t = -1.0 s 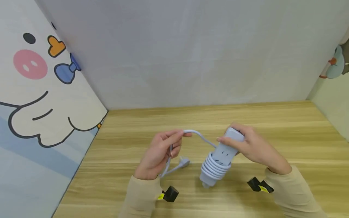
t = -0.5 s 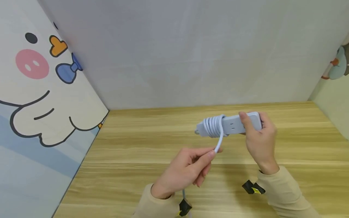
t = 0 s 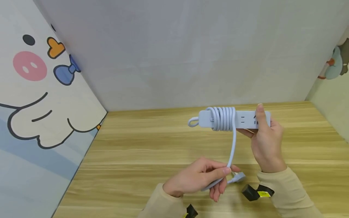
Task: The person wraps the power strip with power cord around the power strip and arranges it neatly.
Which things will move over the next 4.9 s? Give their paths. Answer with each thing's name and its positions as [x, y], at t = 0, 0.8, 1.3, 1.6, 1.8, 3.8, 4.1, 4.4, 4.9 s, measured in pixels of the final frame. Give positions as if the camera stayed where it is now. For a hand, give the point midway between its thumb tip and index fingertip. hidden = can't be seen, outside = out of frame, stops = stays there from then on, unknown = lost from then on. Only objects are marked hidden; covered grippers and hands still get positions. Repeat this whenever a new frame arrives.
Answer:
white power strip with cord: [233, 119] [228, 125] [246, 141] [242, 154] [241, 144] [211, 150] [213, 152] [213, 160] [214, 156]
left hand: [228, 172] [207, 162] [179, 157] [174, 140] [171, 137] [210, 155] [201, 150] [199, 146] [196, 143]

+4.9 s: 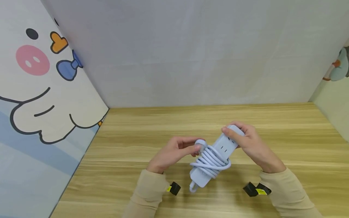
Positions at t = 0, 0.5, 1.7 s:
white power strip with cord: [217, 156] [220, 153] [210, 152]

